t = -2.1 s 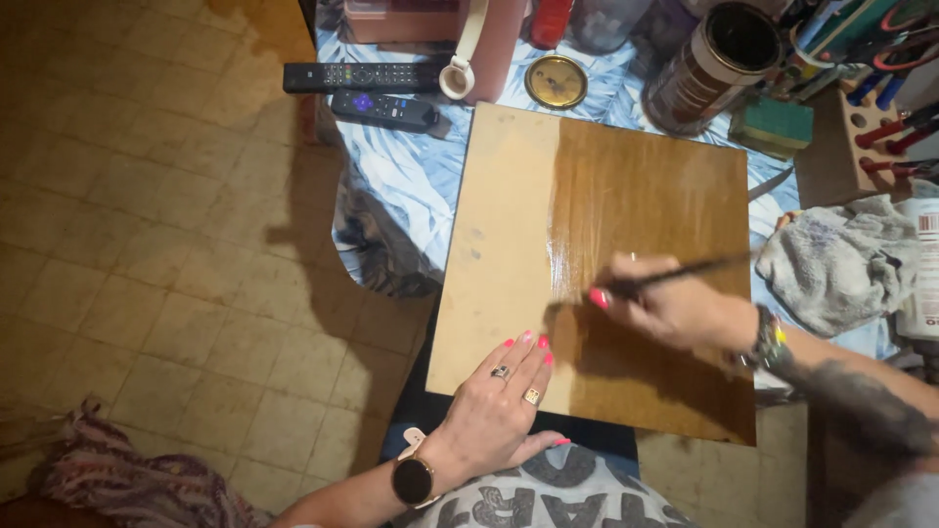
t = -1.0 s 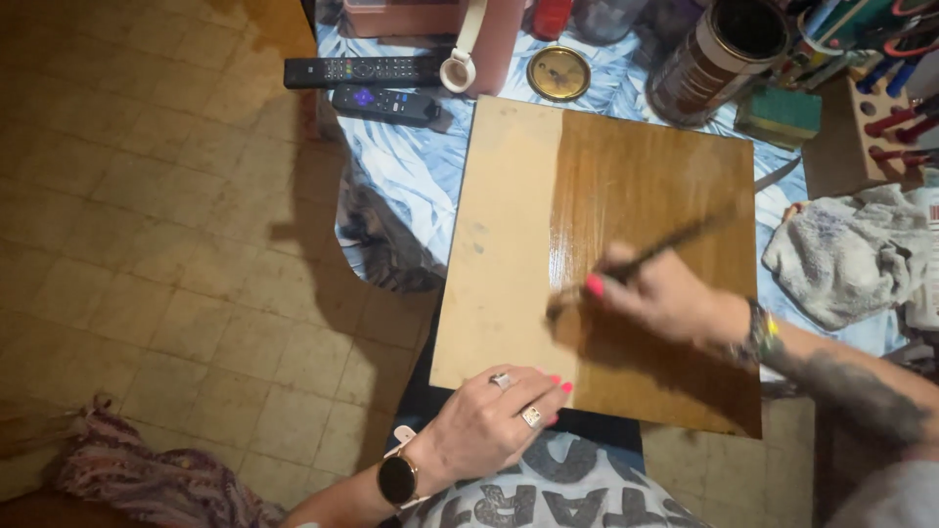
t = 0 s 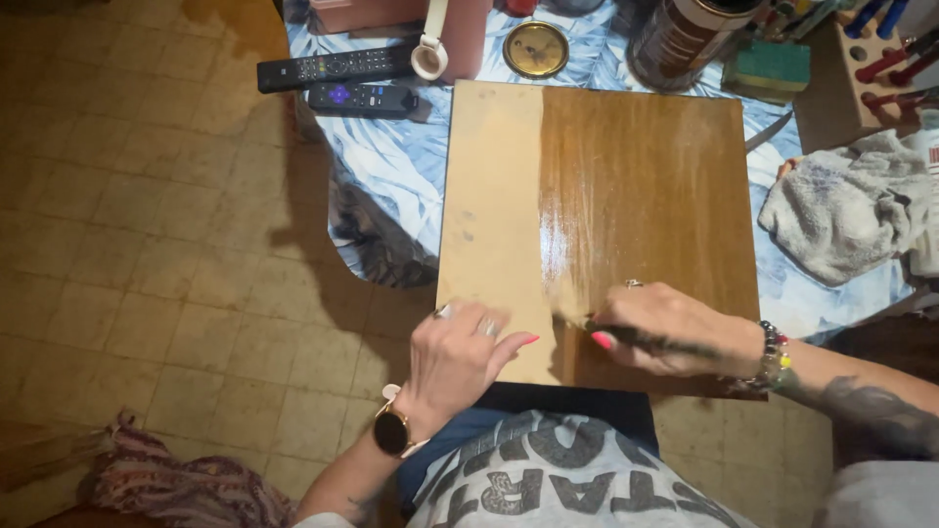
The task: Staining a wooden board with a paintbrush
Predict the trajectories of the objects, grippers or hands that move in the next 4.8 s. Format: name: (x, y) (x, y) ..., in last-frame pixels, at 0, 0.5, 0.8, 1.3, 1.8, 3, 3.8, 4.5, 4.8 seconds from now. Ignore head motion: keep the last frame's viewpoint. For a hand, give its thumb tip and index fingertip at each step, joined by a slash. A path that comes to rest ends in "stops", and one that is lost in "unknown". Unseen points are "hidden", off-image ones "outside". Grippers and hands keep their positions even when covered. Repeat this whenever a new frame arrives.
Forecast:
long black-handled paintbrush: (657, 342) (657, 345) (662, 243) (661, 275) (653, 299) (634, 251) (673, 301) (669, 319) (678, 262)
left hand: (535, 342)/(504, 326) (505, 449)/(542, 448) (514, 347)/(505, 282) (516, 351)/(510, 290) (535, 372)/(513, 294) (556, 409)/(522, 305) stops
right hand: (605, 345)/(610, 343) (596, 312)/(601, 327) (603, 273)/(612, 278) (607, 305)/(615, 311) (600, 323)/(621, 327) (601, 269)/(601, 261) (622, 343)/(625, 338) (628, 318)/(629, 303) (627, 306)/(626, 307)

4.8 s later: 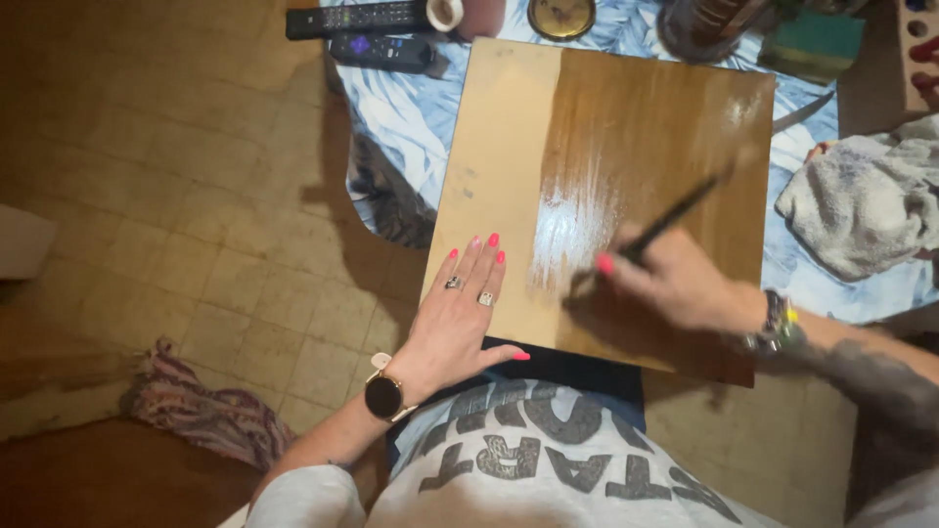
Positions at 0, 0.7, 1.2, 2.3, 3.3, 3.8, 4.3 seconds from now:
long black-handled paintbrush: (660, 224) (662, 296) (651, 260) (681, 246) (709, 184) (676, 200) (645, 214)
left hand: (521, 362)/(504, 257) (532, 338)/(536, 284) (515, 311)/(519, 268) (473, 290)/(482, 250) (420, 335)/(421, 345) (506, 383)/(503, 386) (485, 363)/(496, 370)
right hand: (603, 265)/(606, 268) (591, 305)/(599, 302) (582, 291)/(600, 292) (608, 237)/(615, 239) (618, 182)/(630, 180) unknown

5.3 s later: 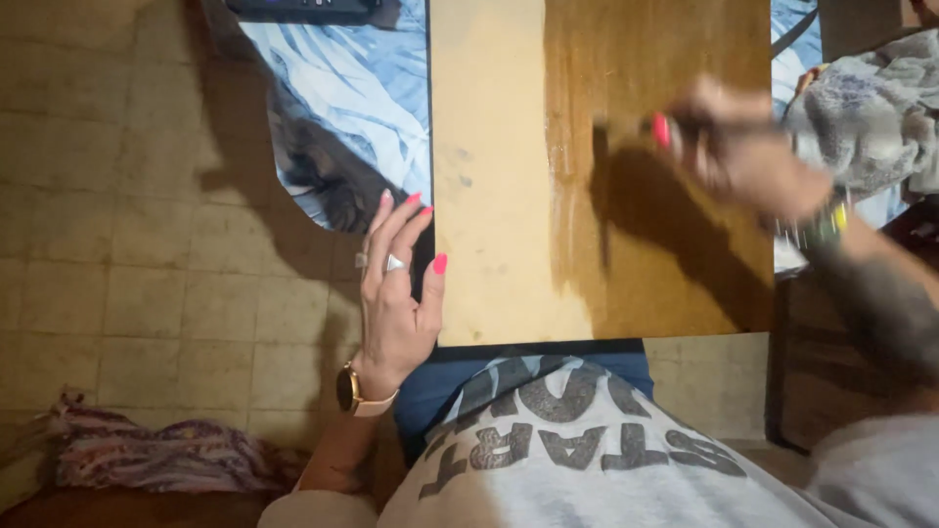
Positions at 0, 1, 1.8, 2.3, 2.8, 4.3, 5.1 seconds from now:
long black-handled paintbrush: (719, 131) (764, 282) (697, 203) outside (690, 210) outside outside
left hand: (435, 257)/(428, 214) (476, 272)/(442, 202) (479, 277)/(440, 205) (482, 275)/(463, 202) (521, 267)/(513, 204) stops
right hand: (666, 125)/(667, 130) (667, 269)/(675, 282) (637, 190)/(642, 191) (623, 30)/(627, 47) (626, 231)/(633, 233) outside (624, 32)/(638, 57)

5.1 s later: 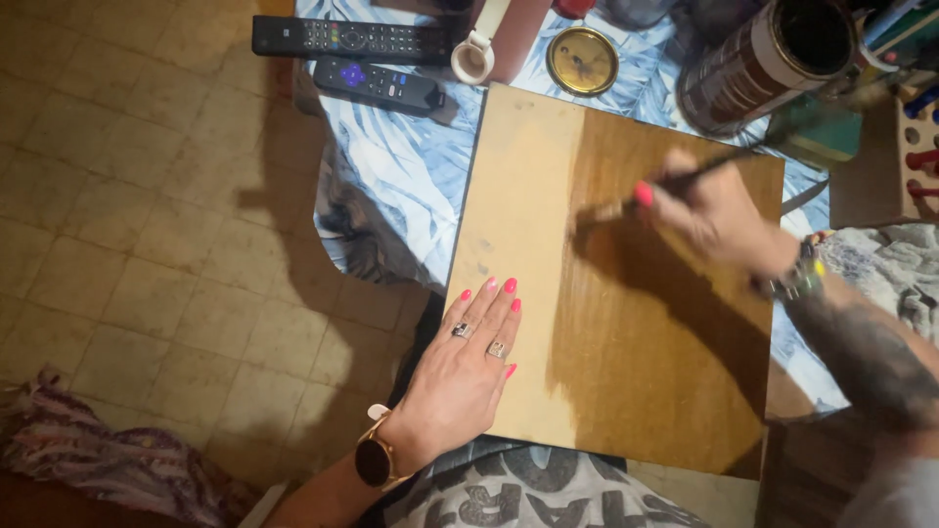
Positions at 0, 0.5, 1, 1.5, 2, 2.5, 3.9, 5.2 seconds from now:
long black-handled paintbrush: (697, 173) (730, 211) (743, 78) (761, 123) (771, 257) (762, 141) (775, 334) outside
left hand: (511, 367)/(520, 306) (512, 370)/(521, 309) (514, 369)/(523, 310) (515, 367)/(524, 307) (516, 367)/(525, 307) (518, 368)/(526, 308) (518, 376)/(530, 319) (462, 406)/(468, 443)
right hand: (642, 190)/(652, 210) (650, 210)/(655, 206) (673, 95)/(682, 103) (683, 143)/(684, 159) (679, 269)/(681, 274) (697, 142)/(703, 152) (689, 338)/(704, 340) outside

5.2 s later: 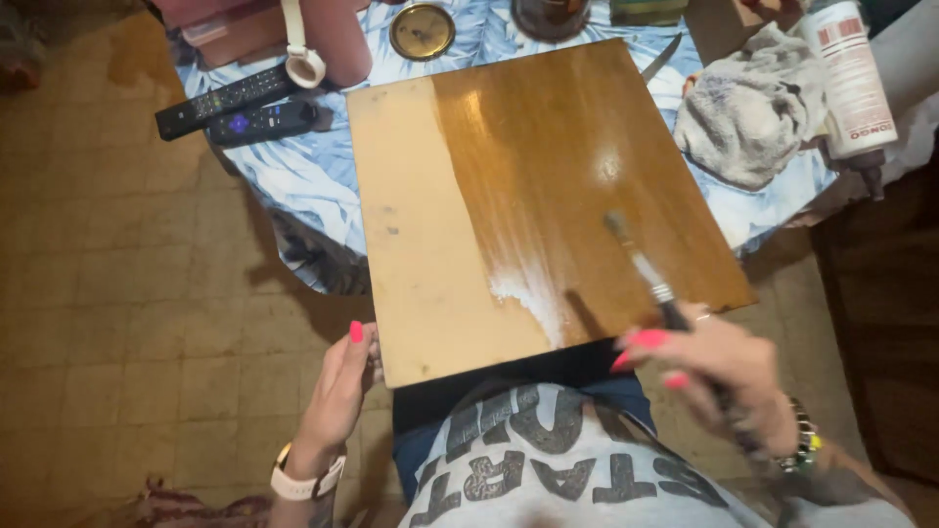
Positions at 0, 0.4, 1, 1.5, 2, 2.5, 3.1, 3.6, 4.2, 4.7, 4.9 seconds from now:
long black-handled paintbrush: (682, 326) (517, 437) (561, 445) outside outside (882, 341) (807, 312) (745, 287) (751, 71) outside outside
square wooden board: (528, 202) (542, 208) (561, 207) (560, 246) (551, 195) (547, 200) (543, 204) (523, 199) (498, 185) stops
left hand: (361, 328)/(389, 360) (363, 385)/(458, 358) (407, 165)/(434, 147) (386, 228)/(418, 209) (498, 379)/(506, 353) (551, 356)/(558, 332) (545, 364)/(556, 336) (547, 343)/(569, 342) (370, 343)/(372, 326) (397, 299)/(419, 282) (414, 286)/(436, 282)
right hand: (667, 377)/(631, 346) (507, 469)/(518, 458) (540, 454)/(566, 469) outside/(606, 517) (859, 455)/outside (843, 318)/(846, 346) (772, 302)/(767, 297) (725, 277)/(716, 287) (764, 44)/(730, 39) outside outside

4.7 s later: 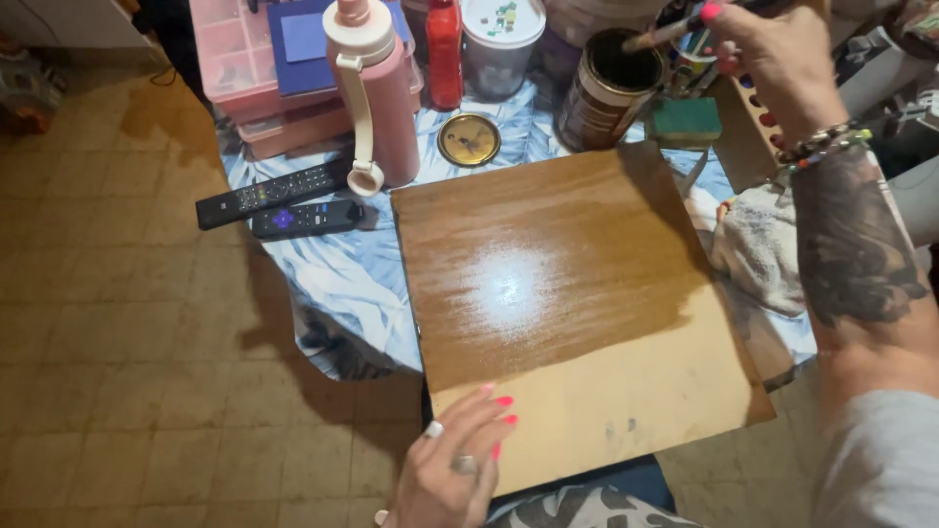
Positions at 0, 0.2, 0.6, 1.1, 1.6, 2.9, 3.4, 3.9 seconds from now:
long black-handled paintbrush: (704, 18) (656, 27) (644, 22) (712, 16) (725, 28) (867, 333) (838, 333) (906, 297)
left hand: (484, 440)/(508, 422) (504, 427)/(525, 422) (494, 422)/(516, 407) (515, 428)/(534, 418) (552, 440)/(563, 407) (574, 470)/(576, 404) (572, 476)/(575, 405) (575, 480)/(580, 406)
right hand: (710, 4)/(720, 24) outside/(678, 7) (621, 41)/(645, 44) outside/(728, 20) outside/(744, 35) (805, 314)/(803, 327) (758, 321)/(753, 327) (819, 291)/(817, 301)

